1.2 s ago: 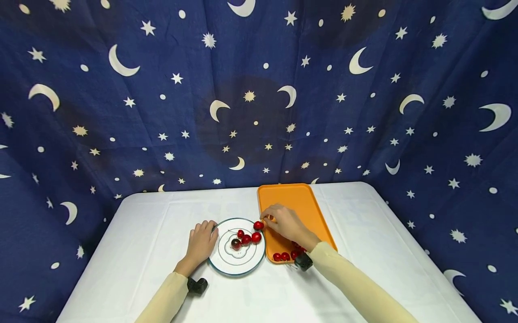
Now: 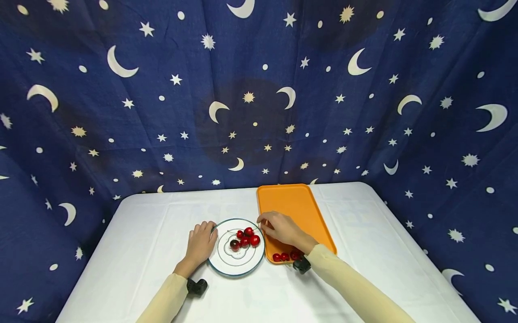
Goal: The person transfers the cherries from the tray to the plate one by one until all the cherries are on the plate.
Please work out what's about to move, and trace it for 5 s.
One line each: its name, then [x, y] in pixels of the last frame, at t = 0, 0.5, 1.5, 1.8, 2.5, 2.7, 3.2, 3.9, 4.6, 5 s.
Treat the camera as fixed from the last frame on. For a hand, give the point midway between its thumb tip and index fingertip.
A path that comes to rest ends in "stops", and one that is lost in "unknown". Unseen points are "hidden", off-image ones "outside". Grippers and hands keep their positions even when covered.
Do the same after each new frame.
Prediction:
dark red cherry: hidden hidden hidden hidden [301, 234] [301, 233] [298, 230] [294, 228] [283, 234] [275, 230]
right hand: [268, 226] [286, 229] [294, 234] [294, 234] [300, 239] [301, 239] [298, 236] [296, 235] [288, 232] [282, 228]

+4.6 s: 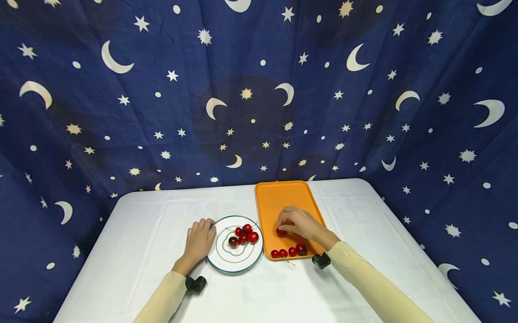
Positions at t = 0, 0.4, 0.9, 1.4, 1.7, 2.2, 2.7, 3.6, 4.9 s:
dark red cherry: [282, 231] [273, 227] [264, 229] [259, 230] [255, 231] [252, 236] stops
small red cherry: [275, 253] [275, 253] [275, 253] [275, 253] [275, 253] [275, 253] [275, 253] [275, 253] [269, 239]
right hand: [286, 229] [281, 225] [273, 224] [269, 227] [266, 229] [264, 233] [268, 228] [279, 250] [276, 242]

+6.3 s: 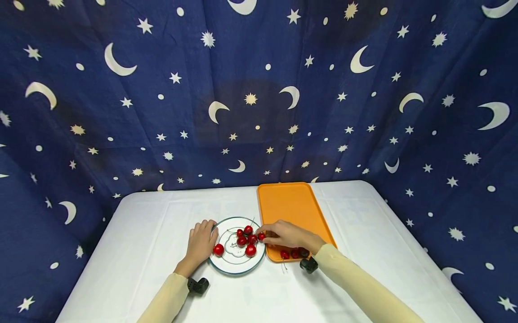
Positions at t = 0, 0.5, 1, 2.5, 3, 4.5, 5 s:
small red cherry: [261, 236] [261, 236] [261, 237] [258, 248] stops
small red cherry: [285, 255] [285, 255] [285, 255] [285, 255] [283, 250] [280, 238] [276, 235]
right hand: [267, 241] [267, 240] [267, 241] [282, 253] [286, 258] [282, 245] [280, 232]

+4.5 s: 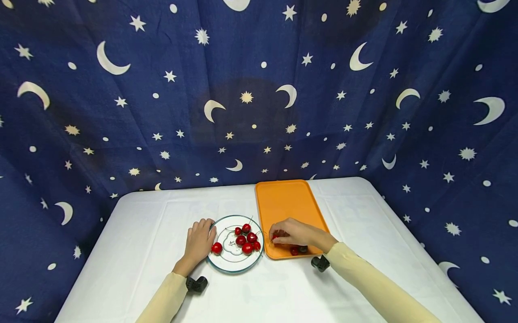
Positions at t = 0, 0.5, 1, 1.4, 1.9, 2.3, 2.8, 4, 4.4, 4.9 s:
small red cherry: [278, 236] [274, 232] [261, 224] [260, 230] [255, 233] [254, 235] stops
right hand: [280, 243] [278, 230] [270, 222] [270, 227] [267, 230] [267, 232] [278, 233] [300, 250] [300, 254] [297, 249]

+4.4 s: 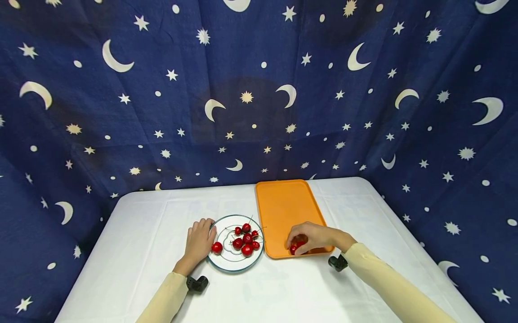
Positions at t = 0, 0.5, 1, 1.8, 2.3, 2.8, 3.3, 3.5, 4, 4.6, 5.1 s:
small red cherry: [293, 249] [291, 244] [283, 236] [272, 228] [268, 226] [263, 224] [256, 229] [254, 231] stops
right hand: [300, 253] [297, 248] [289, 239] [278, 230] [273, 229] [269, 227] [263, 230] [261, 231] [260, 232] [276, 231] [292, 238]

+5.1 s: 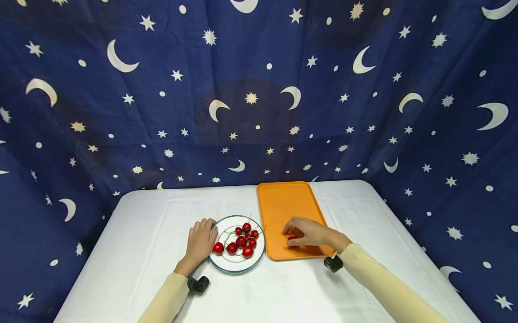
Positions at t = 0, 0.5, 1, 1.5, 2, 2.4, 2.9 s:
dark red cherry: [292, 240] [294, 242] [292, 239] [278, 228] [266, 228] [261, 230] [257, 235]
right hand: [294, 240] [301, 247] [298, 244] [286, 231] [273, 231] [269, 234] [264, 238]

